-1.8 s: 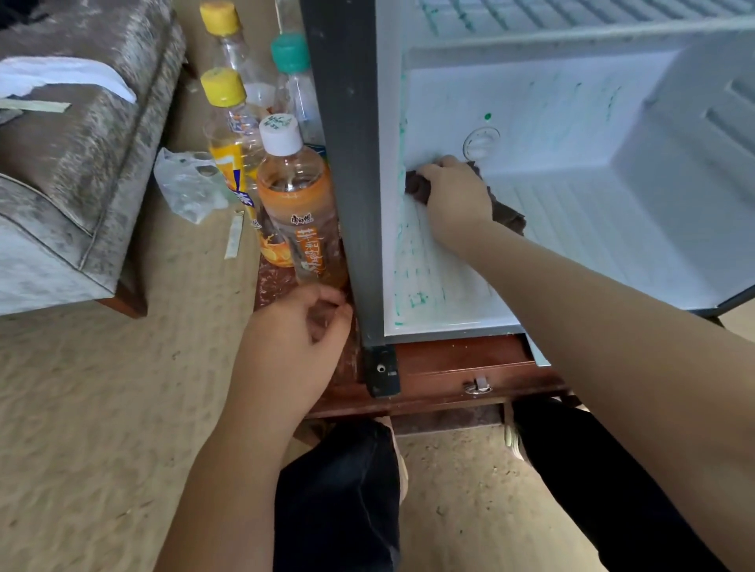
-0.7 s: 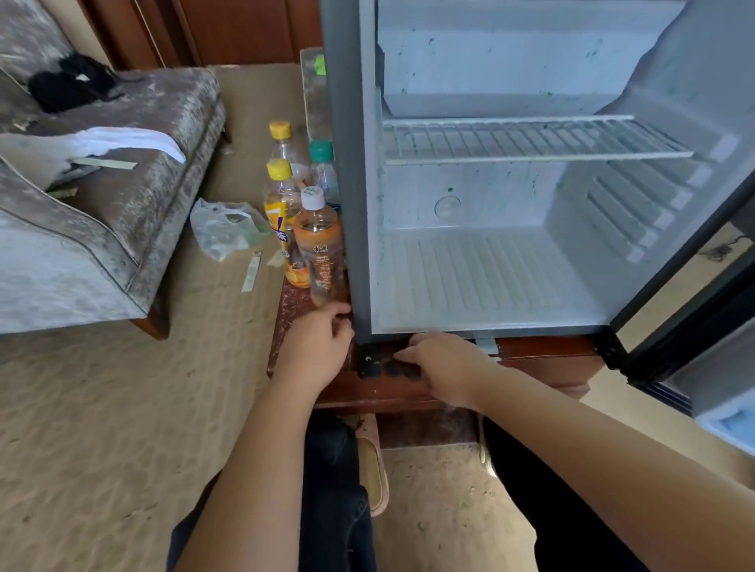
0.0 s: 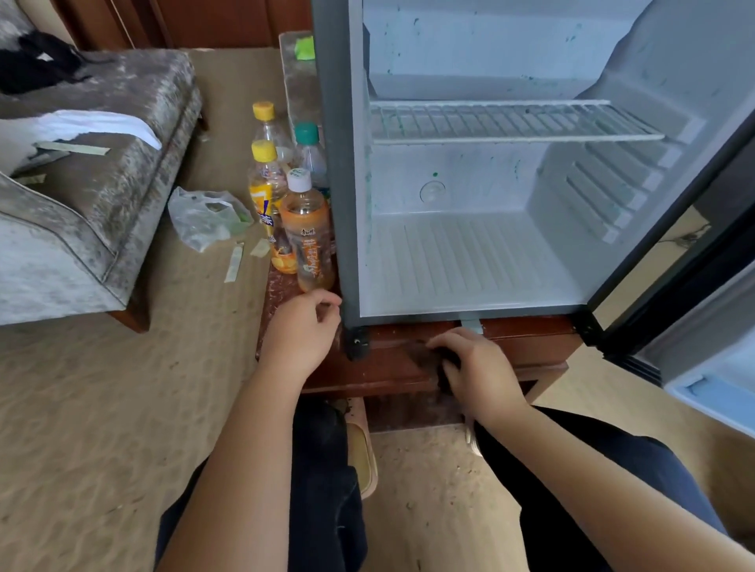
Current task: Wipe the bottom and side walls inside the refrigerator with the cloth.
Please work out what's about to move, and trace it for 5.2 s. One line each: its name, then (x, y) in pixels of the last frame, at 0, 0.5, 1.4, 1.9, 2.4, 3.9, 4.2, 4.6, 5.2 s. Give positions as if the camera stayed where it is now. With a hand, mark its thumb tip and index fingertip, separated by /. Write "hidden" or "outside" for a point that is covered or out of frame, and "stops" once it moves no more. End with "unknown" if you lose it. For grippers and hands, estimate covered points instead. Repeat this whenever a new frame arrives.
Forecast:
dark brown cloth: (440, 362) (408, 314) (492, 291) (376, 306) (419, 386) (448, 363) (434, 340) (389, 349) (363, 292)
left hand: (335, 303)/(345, 296) (329, 301)/(340, 295) (347, 299)/(354, 295) (343, 300)/(351, 299) (340, 317)/(352, 315) (445, 369)/(438, 336) (419, 346)/(422, 345) (379, 341)/(393, 328) (318, 288)/(324, 287)
right hand: (449, 363)/(429, 345) (421, 328)/(413, 301) (497, 284)/(498, 269) (390, 306)/(375, 283) (429, 375)/(410, 361) (446, 300)/(462, 332) (449, 300)/(448, 307) (383, 358)/(389, 324) (359, 286)/(370, 278)

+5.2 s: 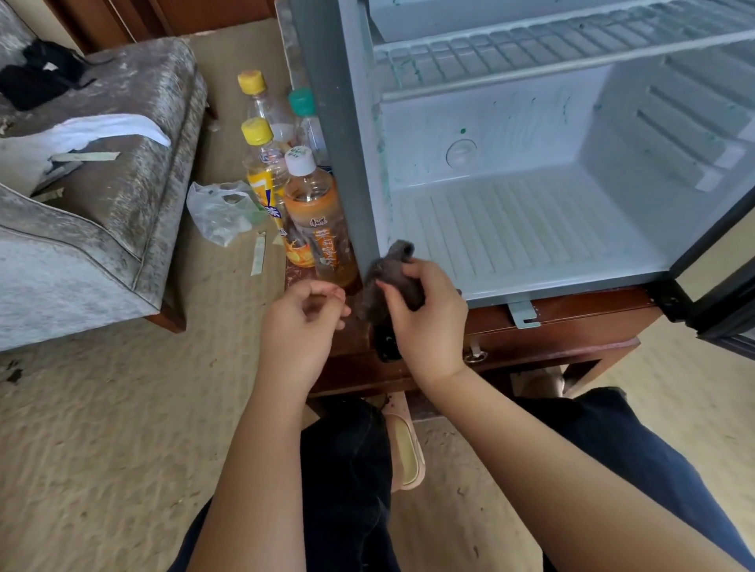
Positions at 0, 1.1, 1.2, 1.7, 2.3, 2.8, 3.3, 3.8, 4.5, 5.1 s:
dark brown cloth: (389, 287) (420, 347) (398, 336) (415, 351) (408, 322) (546, 306) (541, 272) (492, 283) (563, 207) (518, 183)
left hand: (336, 289)/(343, 287) (359, 293)/(364, 295) (358, 296)/(363, 298) (361, 300)/(363, 300) (383, 293)/(384, 295) (417, 289)/(417, 293) (459, 281)/(457, 285) (459, 288)/(456, 291) (471, 236)/(472, 230) (464, 235)/(461, 221)
right hand: (384, 280)/(396, 270) (418, 319)/(417, 293) (396, 324)/(400, 303) (424, 351)/(437, 340) (427, 338)/(411, 314) (574, 283)/(565, 257) (562, 292)/(537, 247) (499, 302)/(494, 275) (560, 213)/(563, 188) (513, 180)/(489, 171)

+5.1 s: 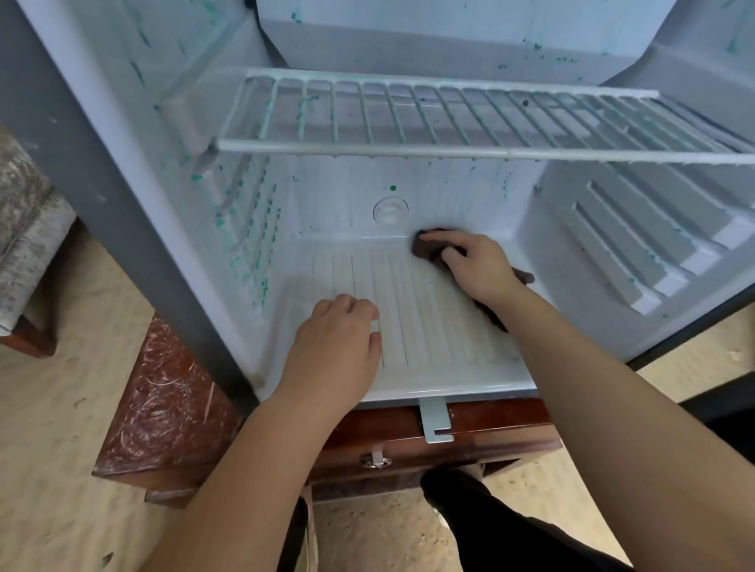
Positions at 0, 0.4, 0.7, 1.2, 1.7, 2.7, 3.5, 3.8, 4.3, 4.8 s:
dark brown cloth: (451, 255) (443, 304) (452, 419) (394, 413) (369, 245) (352, 264) (353, 298) (344, 285) (338, 342) (372, 293)
left hand: (376, 317)/(377, 295) (357, 313)/(358, 296) (372, 395)/(376, 371) (253, 433)/(260, 424) (223, 387)/(231, 378) (244, 373)/(232, 372) (242, 376)/(233, 370) (242, 374)/(232, 370) (240, 376)/(234, 367) (239, 379)/(233, 379)
right hand: (445, 251)/(421, 236) (443, 289)/(416, 290) (472, 410)/(424, 406) (438, 374)/(383, 359) (365, 257)/(354, 233) (353, 273)/(343, 258) (294, 309)/(316, 283) (298, 292)/(326, 275) (316, 351)/(317, 324) (305, 253)/(298, 247)

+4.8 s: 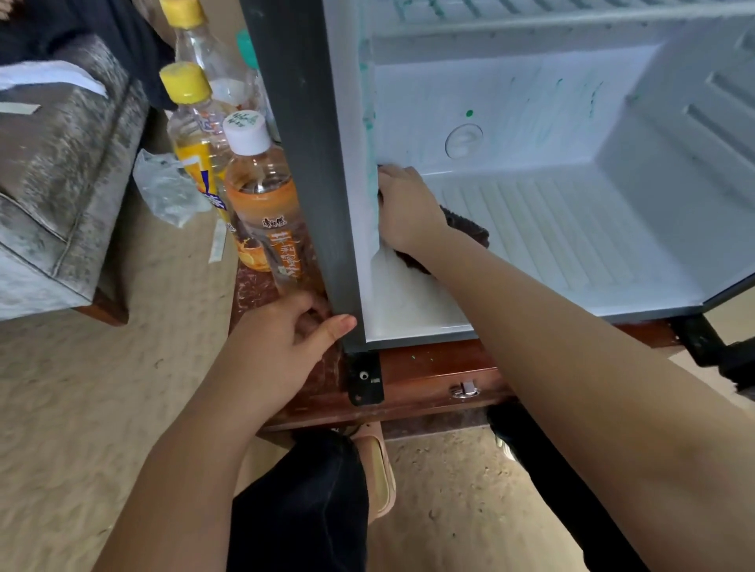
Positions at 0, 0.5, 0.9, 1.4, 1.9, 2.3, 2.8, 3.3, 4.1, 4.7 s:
dark brown cloth: (446, 231) (464, 298) (616, 240) (503, 264) (582, 265) (510, 286) (567, 261) (576, 255) (615, 175) (643, 116)
left hand: (352, 309)/(338, 314) (379, 328)/(381, 364) (447, 303)/(451, 318) (461, 261)/(463, 258) (470, 222)/(464, 210) (466, 225)/(471, 214) (459, 227)/(464, 217) (500, 211)/(504, 208) (512, 204)/(510, 194) (537, 206)/(544, 206)
right hand: (377, 194)/(366, 190) (449, 311)/(423, 290) (618, 243)/(619, 213) (510, 277)/(491, 255) (583, 219)/(584, 188) (520, 309)/(486, 295) (553, 257)/(543, 230) (546, 259)/(573, 203) (716, 112)/(677, 75) (649, 141)/(638, 79)

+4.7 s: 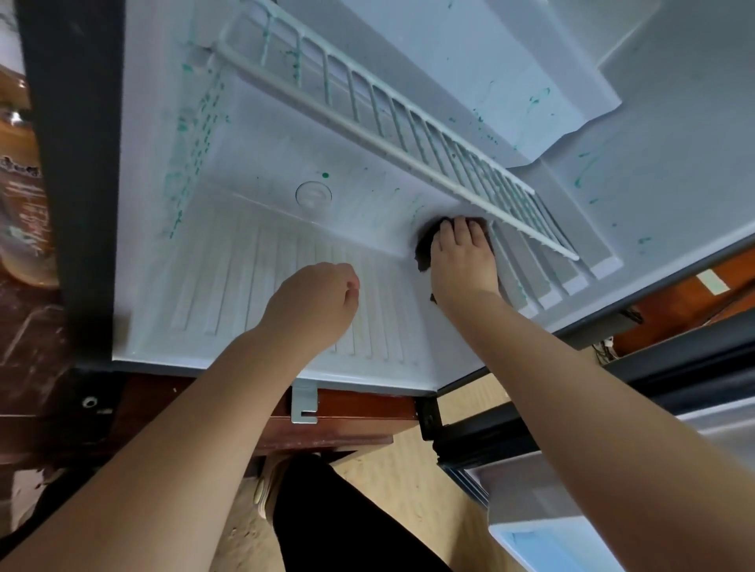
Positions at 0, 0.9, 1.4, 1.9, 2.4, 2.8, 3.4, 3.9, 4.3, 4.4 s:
dark brown cloth: (439, 242) (438, 237) (473, 317) (458, 255) (391, 291) (405, 272) (418, 363) (541, 301) (426, 375) (438, 370)
left hand: (349, 276)/(357, 278) (324, 266)/(328, 271) (317, 294)/(323, 302) (344, 290)/(351, 297) (342, 295)/(347, 300) (338, 284)/(339, 293) (320, 290)/(322, 296) (339, 302)/(342, 310) (325, 294)/(330, 301) (320, 291)/(328, 299)
right hand: (438, 261)/(442, 216) (444, 255)/(448, 222) (484, 329)/(467, 278) (477, 272)/(473, 233) (404, 304)/(396, 278) (417, 286)/(415, 265) (435, 397)/(420, 342) (587, 319)/(573, 281) (432, 429)/(428, 385) (453, 422)/(444, 363)

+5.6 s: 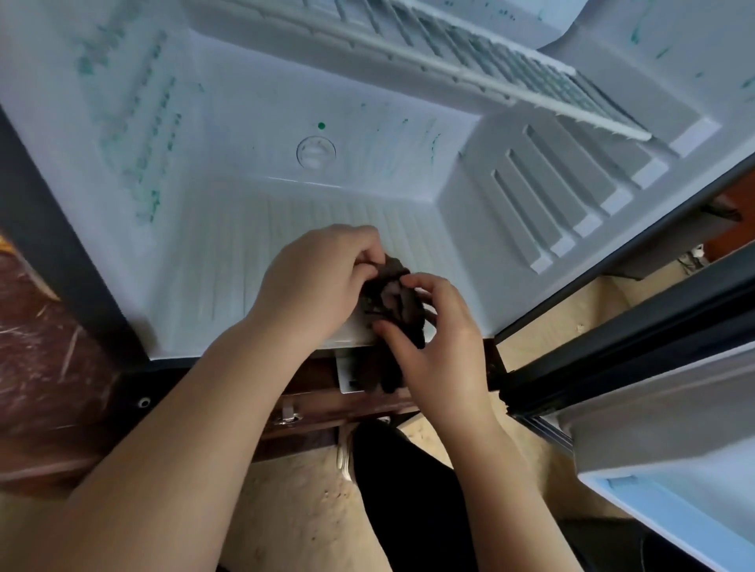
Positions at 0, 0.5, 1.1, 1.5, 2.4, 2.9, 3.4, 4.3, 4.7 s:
dark brown cloth: (393, 304) (393, 296) (382, 297) (423, 289) (523, 296) (728, 151) (525, 294) (487, 328) (429, 299)
left hand: (372, 260)/(382, 259) (380, 231)/(391, 230) (320, 213)/(341, 201) (393, 268)/(393, 230) (530, 271)/(546, 256) (468, 230)/(491, 228) (439, 231)/(466, 235) (440, 242)/(460, 258) (460, 274)/(458, 263)
right hand: (379, 322)/(401, 284) (409, 308)/(426, 270) (447, 301)/(436, 285) (488, 266)/(471, 262) (504, 297)/(548, 266) outside (534, 313)/(575, 284) (482, 343)/(522, 315) (434, 302)/(451, 265)

